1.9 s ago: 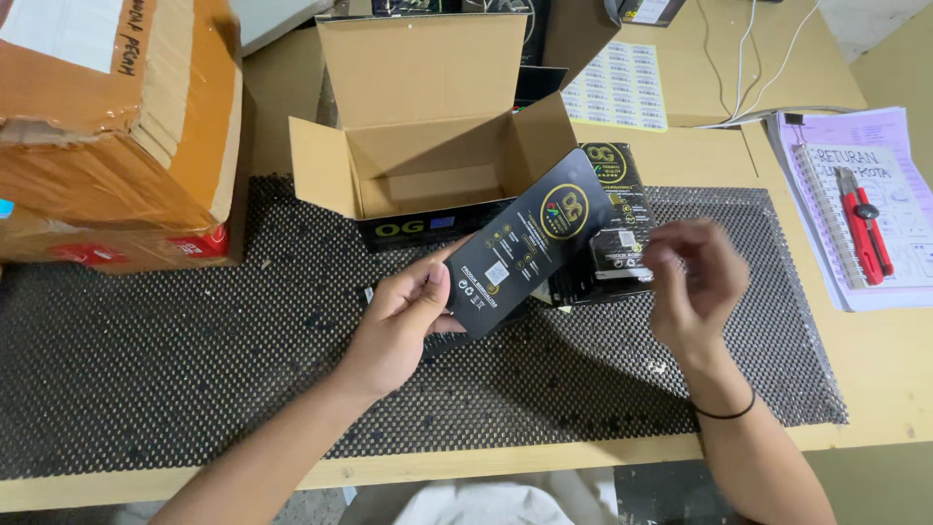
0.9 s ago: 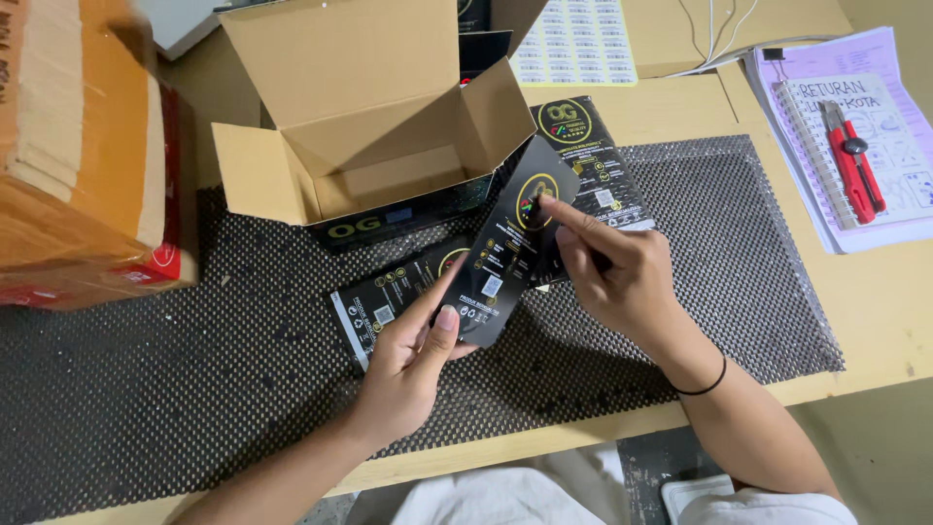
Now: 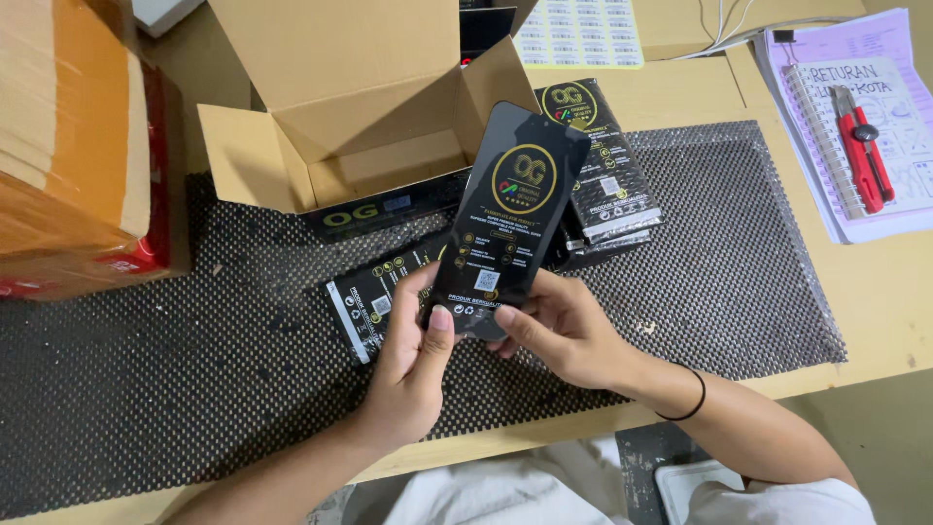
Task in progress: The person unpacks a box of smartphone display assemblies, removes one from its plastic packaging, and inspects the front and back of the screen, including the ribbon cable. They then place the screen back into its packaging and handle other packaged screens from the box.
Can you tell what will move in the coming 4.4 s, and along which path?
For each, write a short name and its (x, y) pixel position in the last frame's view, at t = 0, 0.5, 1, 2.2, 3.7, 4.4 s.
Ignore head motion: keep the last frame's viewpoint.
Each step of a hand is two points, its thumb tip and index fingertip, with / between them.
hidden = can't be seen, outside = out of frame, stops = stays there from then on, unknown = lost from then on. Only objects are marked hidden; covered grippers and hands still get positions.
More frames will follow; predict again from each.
black smartphone display with printed protective film: (510, 222) (526, 231) (529, 243) (535, 247) (563, 224) (564, 223)
left hand: (443, 315)/(457, 269) (437, 304)/(455, 262) (448, 296)/(452, 257) (479, 315)/(475, 327) (465, 313)/(489, 326) (476, 322)/(499, 333)
right hand: (501, 314)/(488, 305) (505, 297)/(489, 301) (522, 274)/(520, 253) (523, 284)/(524, 263) (569, 257)/(566, 237) (573, 253)/(566, 235)

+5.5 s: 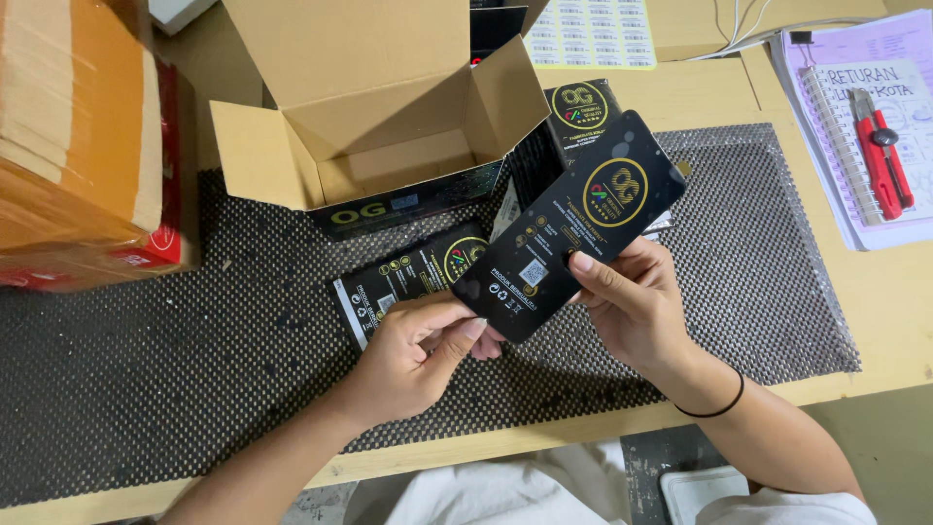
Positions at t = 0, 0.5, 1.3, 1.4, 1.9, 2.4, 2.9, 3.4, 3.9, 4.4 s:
black smartphone display with printed protective film: (569, 226) (568, 227) (570, 228) (569, 228) (564, 231) (562, 234) (569, 227) (599, 242) stops
left hand: (481, 322)/(501, 335) (481, 326)/(504, 337) (481, 326)/(506, 332) (481, 329)/(504, 329) (482, 327)/(503, 326) (485, 337)/(503, 329) (477, 337)/(495, 325) (487, 307)/(471, 298) (490, 298)/(471, 294) (491, 298)/(476, 295)
right hand: (575, 256)/(567, 237) (575, 251)/(568, 231) (577, 253)/(567, 232) (578, 257)/(571, 237) (573, 260)/(564, 240) (567, 263)/(557, 242) (575, 258)/(570, 234) (587, 273)/(585, 250) (578, 280)/(580, 262) (578, 287)/(583, 274)

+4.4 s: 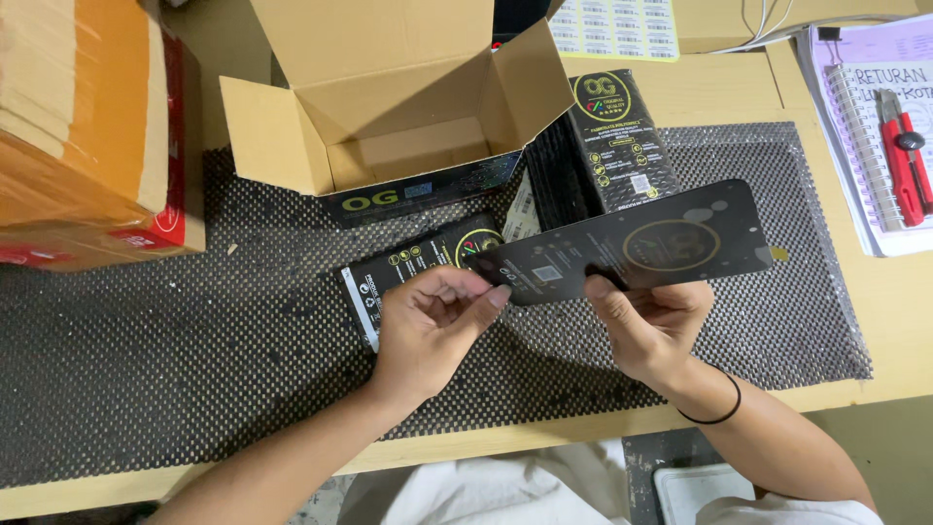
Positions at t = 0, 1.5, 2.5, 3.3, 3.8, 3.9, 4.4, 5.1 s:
black smartphone display with printed protective film: (617, 245) (601, 289) (571, 238) (511, 340) (503, 379) (506, 387) (510, 388) (536, 286)
left hand: (506, 293)/(491, 289) (498, 290)/(484, 284) (474, 295)/(485, 259) (518, 339)/(505, 288) (491, 316)/(486, 356) (481, 315)/(486, 355) (497, 312)/(468, 364) (526, 359)/(519, 294)
right hand: (596, 285)/(601, 271) (575, 302)/(581, 299) (563, 263)/(560, 242) (531, 299)/(528, 318) (531, 331)/(522, 347) (521, 334)/(511, 350) (528, 340)/(518, 355) (586, 248)/(582, 202)

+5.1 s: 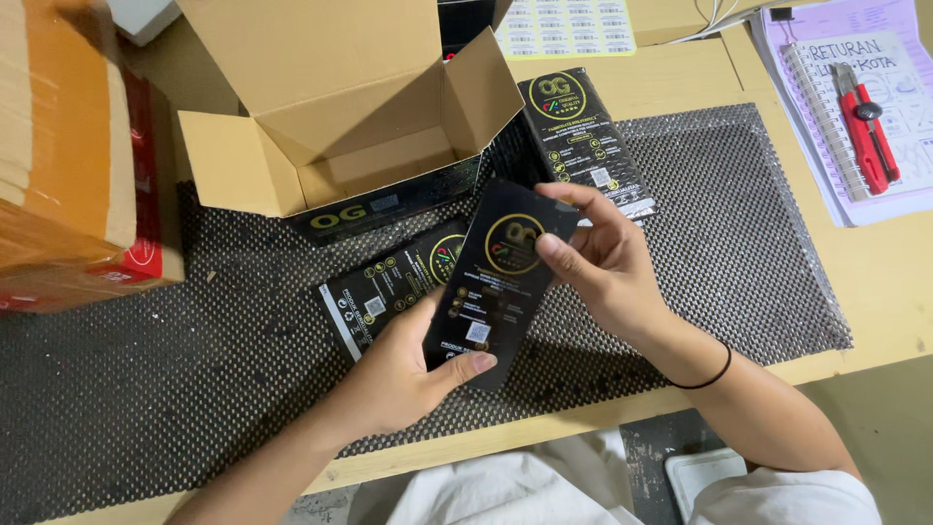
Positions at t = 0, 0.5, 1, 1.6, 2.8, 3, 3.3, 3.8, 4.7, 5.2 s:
black smartphone display with printed protective film: (501, 284) (504, 275) (347, 203) (373, 204) (414, 220) (418, 224) (420, 225) (421, 225) (401, 213) (386, 208)
left hand: (495, 356)/(489, 294) (492, 351)/(481, 291) (438, 317)/(369, 262) (451, 348)/(379, 257) (459, 347)/(406, 260) (463, 345)/(414, 260) (469, 349)/(415, 260) (465, 346)/(420, 265) (456, 332)/(404, 255) (453, 325)/(390, 249)
right hand: (545, 244)/(539, 199) (568, 230)/(567, 234) (656, 298)/(636, 307) (653, 256)/(656, 263) (633, 260)/(625, 255) (631, 263)/(621, 257) (630, 263)/(619, 257) (626, 264)/(615, 258) (622, 271)/(607, 261) (619, 271)/(604, 262)

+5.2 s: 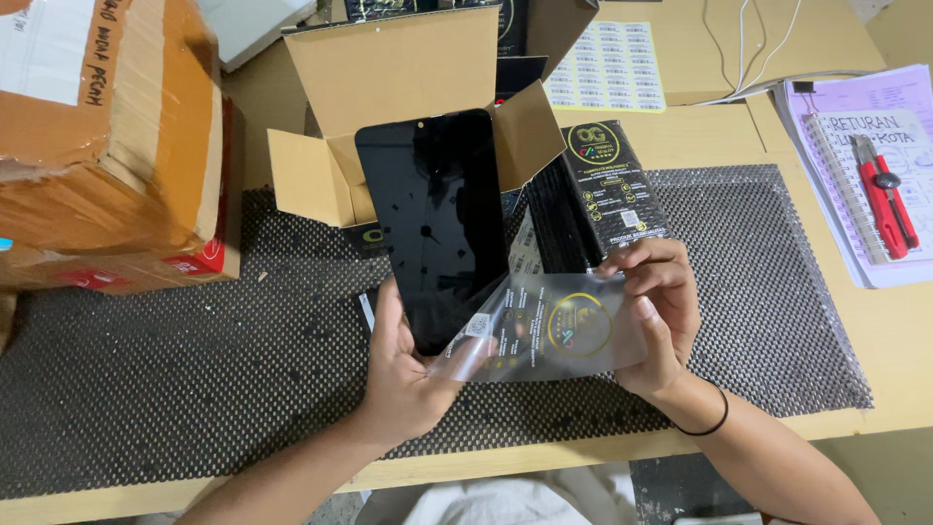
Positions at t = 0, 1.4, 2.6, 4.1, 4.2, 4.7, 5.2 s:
black smartphone display with printed protective film: (437, 229) (485, 251) (537, 340) (498, 331) (494, 333) (489, 339) (467, 345)
left hand: (487, 340)/(435, 265) (497, 352)/(478, 274) (476, 329)/(514, 323) (437, 290)/(447, 308) (437, 292)/(448, 310) (432, 293)/(447, 308) (404, 308)/(429, 308)
right hand: (645, 303)/(632, 295) (687, 255)/(677, 252) (638, 240)/(636, 250) (610, 303)/(614, 298) (610, 317)/(614, 306) (610, 317)/(608, 321) (610, 314)/(602, 323)

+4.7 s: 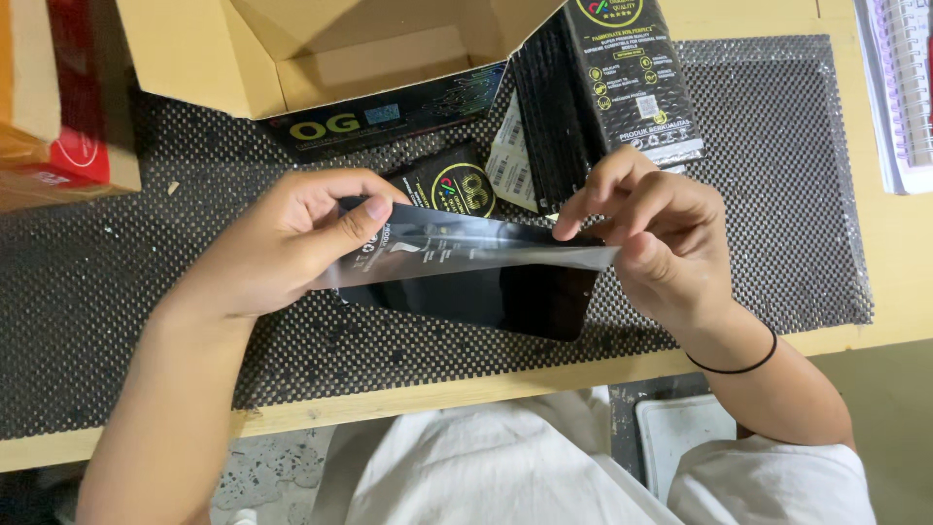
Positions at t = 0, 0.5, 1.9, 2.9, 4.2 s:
black smartphone display with printed protective film: (469, 271) (440, 282) (431, 169) (517, 117) (587, 127)
black OG plastic packaging sleeve: (432, 190) (432, 190) (432, 190) (432, 190) (410, 226)
left hand: (393, 211)/(416, 229) (354, 234)/(390, 231) (316, 149)/(364, 141) (415, 230)/(436, 164) (417, 228)/(408, 184)
right hand: (633, 246)/(626, 248) (634, 243)/(618, 251) (622, 280)/(662, 253) (565, 204)/(549, 141) (584, 167)/(592, 95)

